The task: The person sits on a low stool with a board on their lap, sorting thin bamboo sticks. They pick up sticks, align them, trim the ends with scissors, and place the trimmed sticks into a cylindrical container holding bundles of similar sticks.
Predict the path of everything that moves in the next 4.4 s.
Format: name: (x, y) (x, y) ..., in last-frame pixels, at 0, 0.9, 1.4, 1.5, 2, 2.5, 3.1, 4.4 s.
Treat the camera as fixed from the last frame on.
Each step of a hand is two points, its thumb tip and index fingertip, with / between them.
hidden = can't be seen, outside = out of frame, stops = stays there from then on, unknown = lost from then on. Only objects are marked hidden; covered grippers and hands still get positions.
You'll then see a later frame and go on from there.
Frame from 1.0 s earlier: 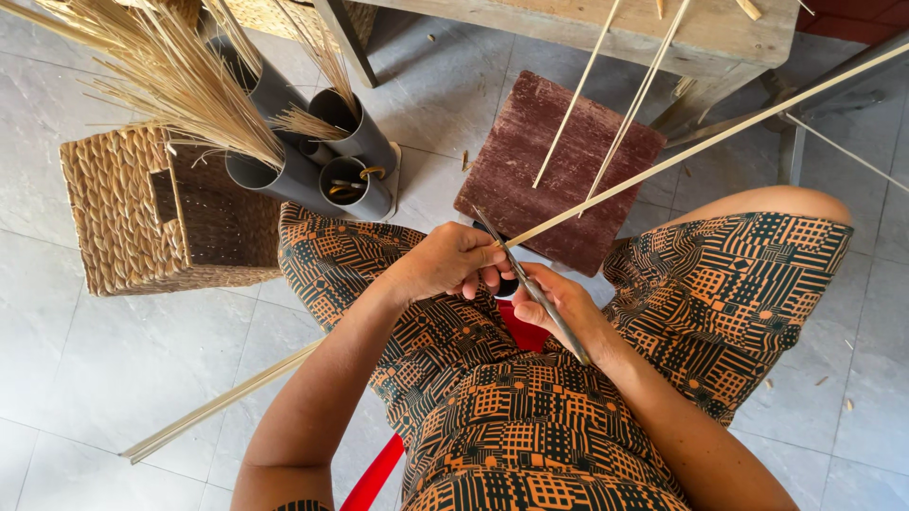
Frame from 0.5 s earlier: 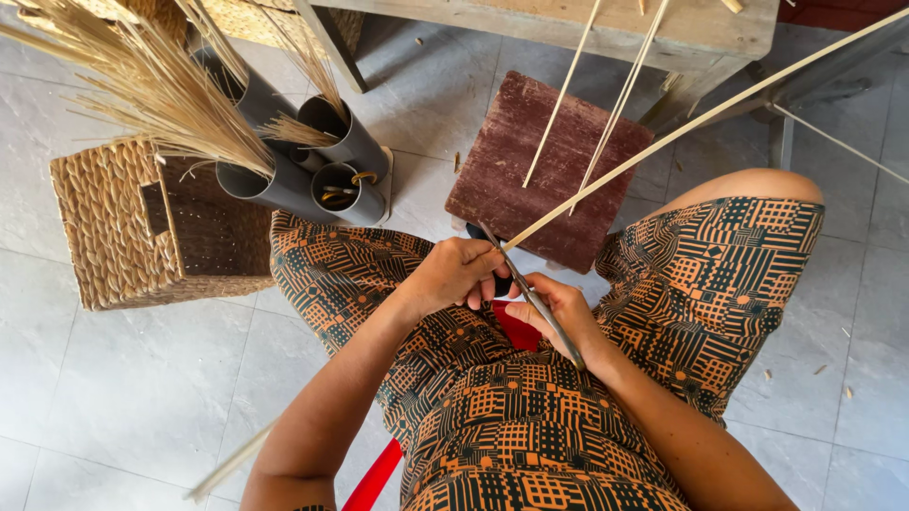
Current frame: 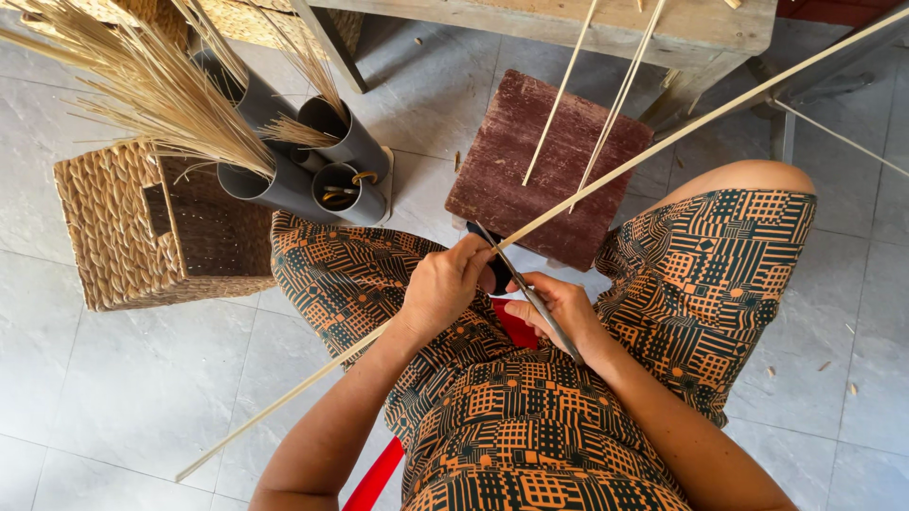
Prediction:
metal scissors: (527, 291) (520, 296) (513, 301) (511, 301) (506, 305) (503, 308) (503, 307) (575, 263)
long bamboo strip: (660, 145) (679, 122) (677, 128) (674, 129) (666, 143) (664, 142) (668, 147) (812, 143)
single thin bamboo stick: (334, 363) (393, 373) (420, 377) (417, 377) (416, 379) (410, 381) (411, 382) (496, 296)
left hand: (487, 254)/(486, 259) (492, 275)/(494, 282) (487, 284)/(491, 300) (487, 283)/(491, 299) (485, 284)/(487, 301) (478, 290)/(481, 305) (482, 293)/(483, 307) (547, 237)/(548, 205)
right hand: (509, 307)/(510, 292) (504, 315)/(508, 293) (503, 319)/(508, 300) (502, 319)/(508, 298) (498, 324)/(509, 308) (497, 330)/(509, 319) (495, 331)/(509, 319) (545, 250)/(550, 230)

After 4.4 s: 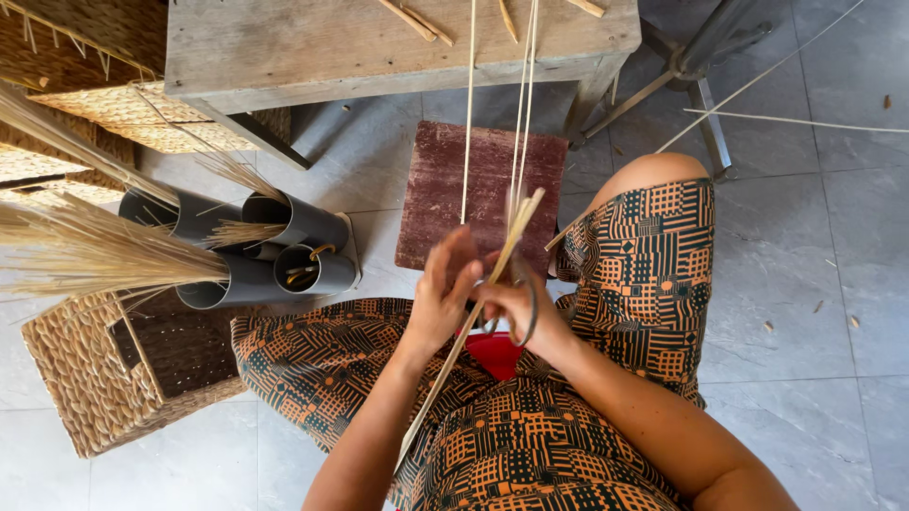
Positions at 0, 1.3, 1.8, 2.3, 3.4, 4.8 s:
metal scissors: (517, 291) (586, 225) (597, 201) (591, 198) (533, 216) (486, 215)
long bamboo strip: (706, 115) (706, 115) (729, 97) (727, 89) (576, 39) (514, 86)
bunch of short bamboo sticks: (466, 326) (456, 58) (346, 180) (351, 189) (359, 144) (472, 101)
single thin bamboo stick: (460, 338) (479, 89) (479, 93) (479, 93) (480, 79) (473, 106)
left hand: (480, 276)/(474, 244) (465, 79)/(461, 60) (375, 226)/(380, 212) (385, 246)/(394, 233) (440, 225)/(437, 211) (464, 217)/(465, 194)
right hand: (483, 288)/(487, 265) (564, 218)/(588, 200) (585, 199)/(611, 199) (574, 191)/(592, 194) (518, 209)/(540, 179) (475, 216)/(470, 181)

